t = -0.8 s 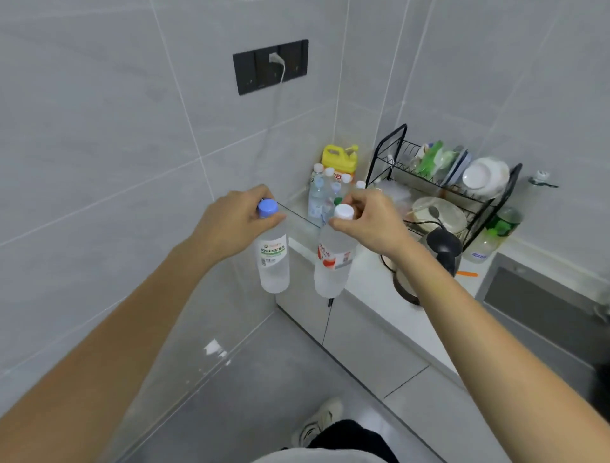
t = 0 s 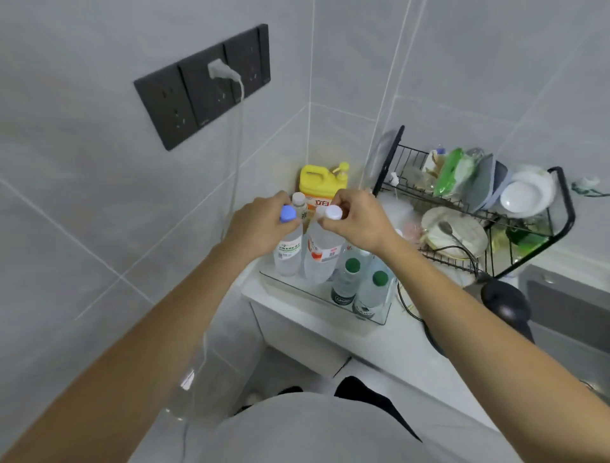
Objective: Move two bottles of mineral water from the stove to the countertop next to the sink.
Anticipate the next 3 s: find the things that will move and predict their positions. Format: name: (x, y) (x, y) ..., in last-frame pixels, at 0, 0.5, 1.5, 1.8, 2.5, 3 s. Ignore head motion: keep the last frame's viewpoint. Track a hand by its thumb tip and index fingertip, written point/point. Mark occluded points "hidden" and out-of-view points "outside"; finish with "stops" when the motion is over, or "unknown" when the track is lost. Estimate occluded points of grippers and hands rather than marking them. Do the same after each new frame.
clear water bottle with blue cap: (288, 245) (295, 262) (299, 265) stops
clear water bottle with white cap and red label: (323, 248) (317, 268) (320, 275) stops
left hand: (300, 221)/(286, 213) (307, 252)/(300, 243) (308, 262)/(303, 249) stops
right hand: (320, 222)/(336, 218) (320, 253)/(331, 245) (320, 264)/(326, 253) (323, 266)/(327, 253) (322, 263)/(327, 250) (322, 261)/(328, 248)

